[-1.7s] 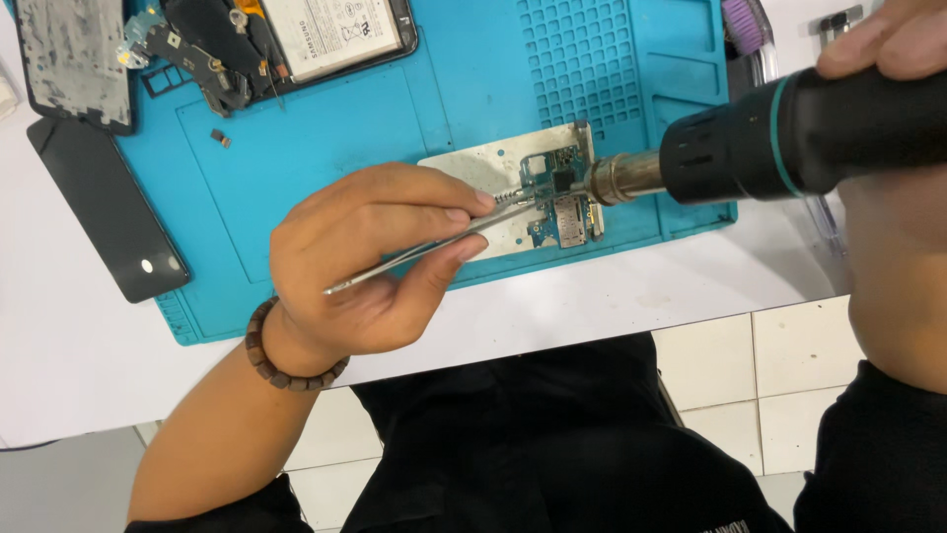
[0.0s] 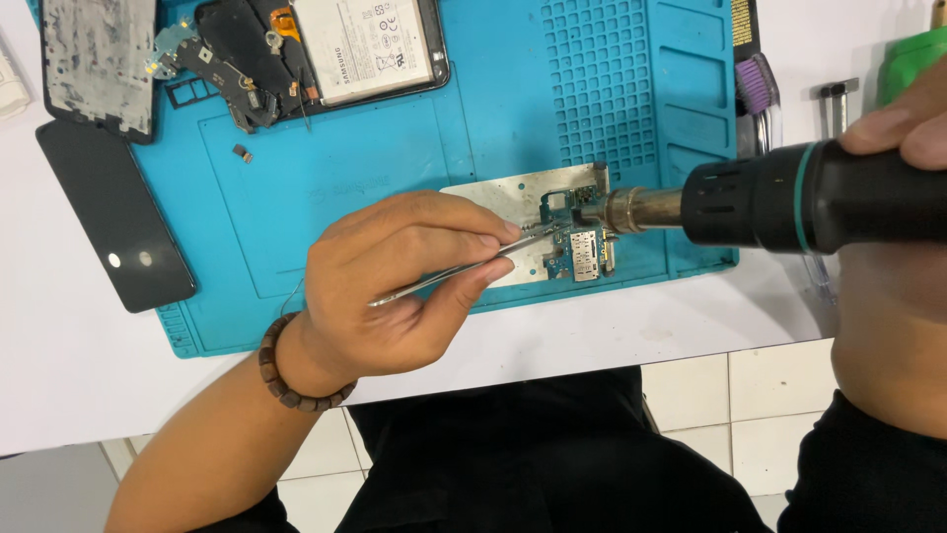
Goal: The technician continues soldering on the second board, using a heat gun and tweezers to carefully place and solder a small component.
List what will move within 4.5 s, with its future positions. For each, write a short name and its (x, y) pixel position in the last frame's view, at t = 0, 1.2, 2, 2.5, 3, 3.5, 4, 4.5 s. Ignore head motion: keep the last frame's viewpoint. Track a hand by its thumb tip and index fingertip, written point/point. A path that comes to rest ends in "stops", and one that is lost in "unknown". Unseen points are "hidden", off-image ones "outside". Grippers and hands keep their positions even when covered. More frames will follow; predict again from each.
black hot air gun with teal ring: (799, 197) (777, 202) (773, 198) (774, 196) (773, 192) (776, 191) (766, 196) (769, 198)
right hand: (895, 218)/(907, 154) (904, 246)/(927, 171) (909, 224)/(904, 154) (900, 219)/(902, 150) (922, 206)/(894, 143) (884, 205)/(891, 140) (901, 194)/(893, 142) (923, 197)/(894, 143)

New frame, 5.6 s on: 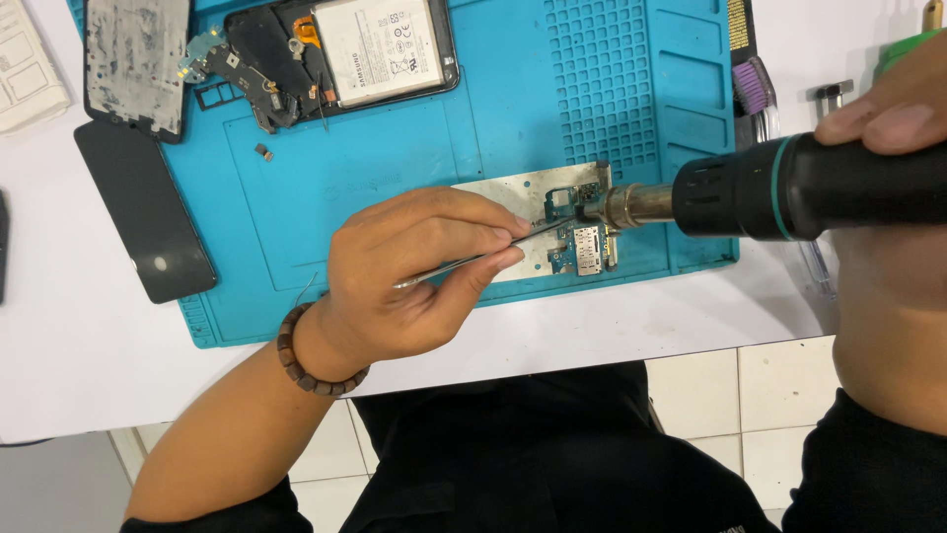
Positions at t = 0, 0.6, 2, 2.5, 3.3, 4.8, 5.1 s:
right hand: (923, 195)/(884, 142) (902, 216)/(895, 158) (897, 228)/(907, 164) (905, 227)/(903, 165) (911, 223)/(896, 152) (871, 222)/(878, 146) (904, 217)/(889, 146)

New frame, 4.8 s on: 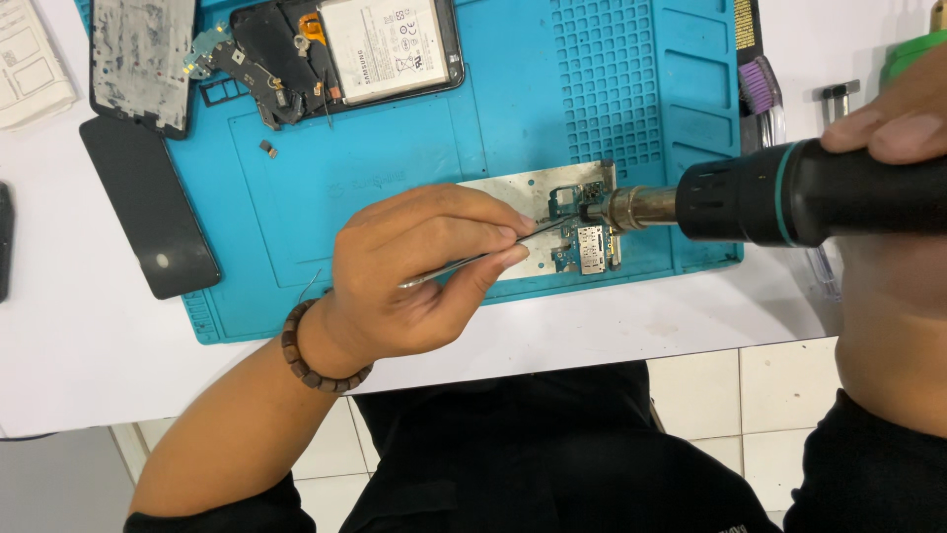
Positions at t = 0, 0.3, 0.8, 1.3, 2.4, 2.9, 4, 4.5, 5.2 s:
right hand: (876, 222)/(884, 147) (910, 218)/(895, 147) (934, 197)/(907, 153) (911, 233)/(914, 158) (912, 228)/(912, 165) (909, 239)/(917, 163) (894, 226)/(890, 160) (896, 225)/(886, 146) (883, 212)/(892, 144)

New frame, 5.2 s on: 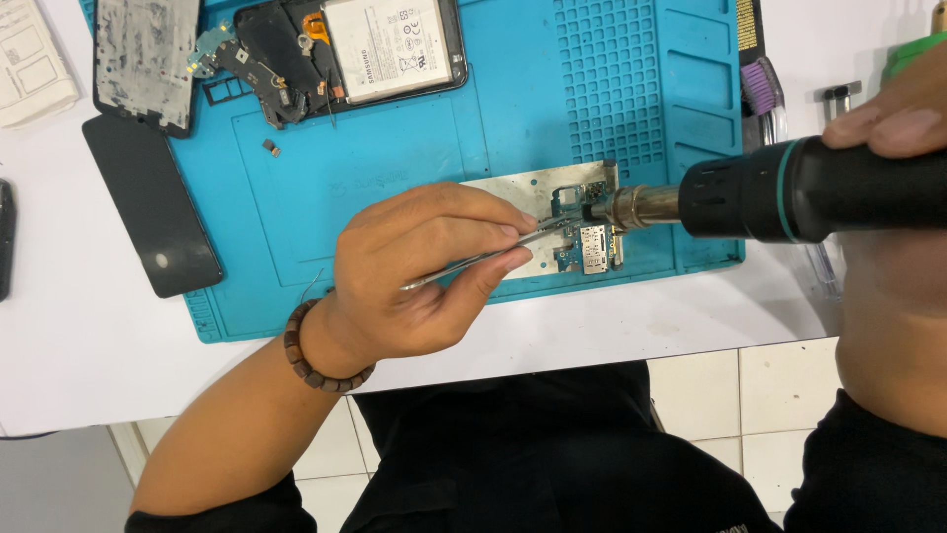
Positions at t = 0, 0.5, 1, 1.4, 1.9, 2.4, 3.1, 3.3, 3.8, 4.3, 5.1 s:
right hand: (884, 213)/(894, 145) (886, 238)/(888, 173) (893, 205)/(878, 146) (922, 232)/(908, 161) (903, 201)/(894, 152) (897, 221)/(898, 152) (896, 231)/(901, 158) (910, 227)/(902, 162) (914, 223)/(915, 165) (882, 207)/(893, 144) (891, 223)/(900, 158)

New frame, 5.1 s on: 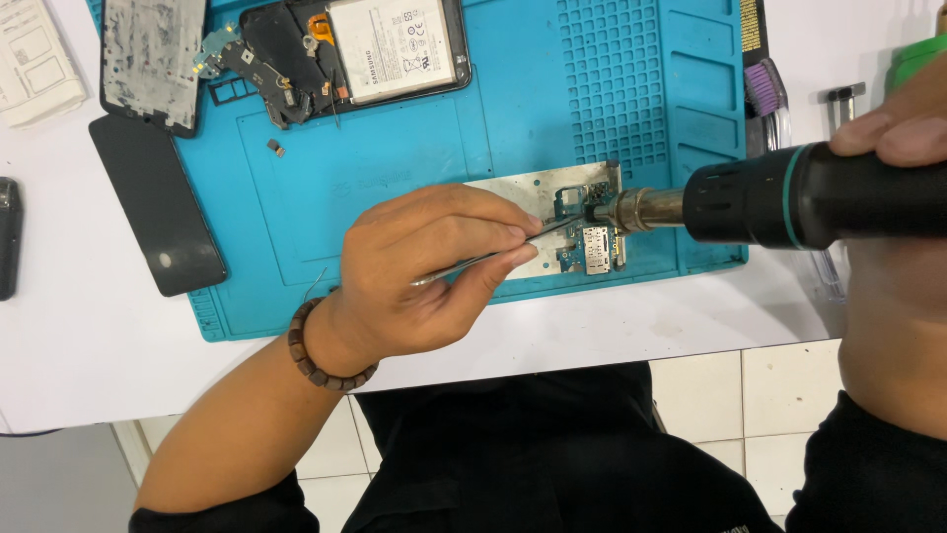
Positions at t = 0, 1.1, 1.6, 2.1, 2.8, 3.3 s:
right hand: (896, 224)/(905, 160) (908, 210)/(909, 162) (908, 226)/(897, 159) (902, 174)/(880, 150) (910, 228)/(913, 163) (918, 206)/(899, 148)

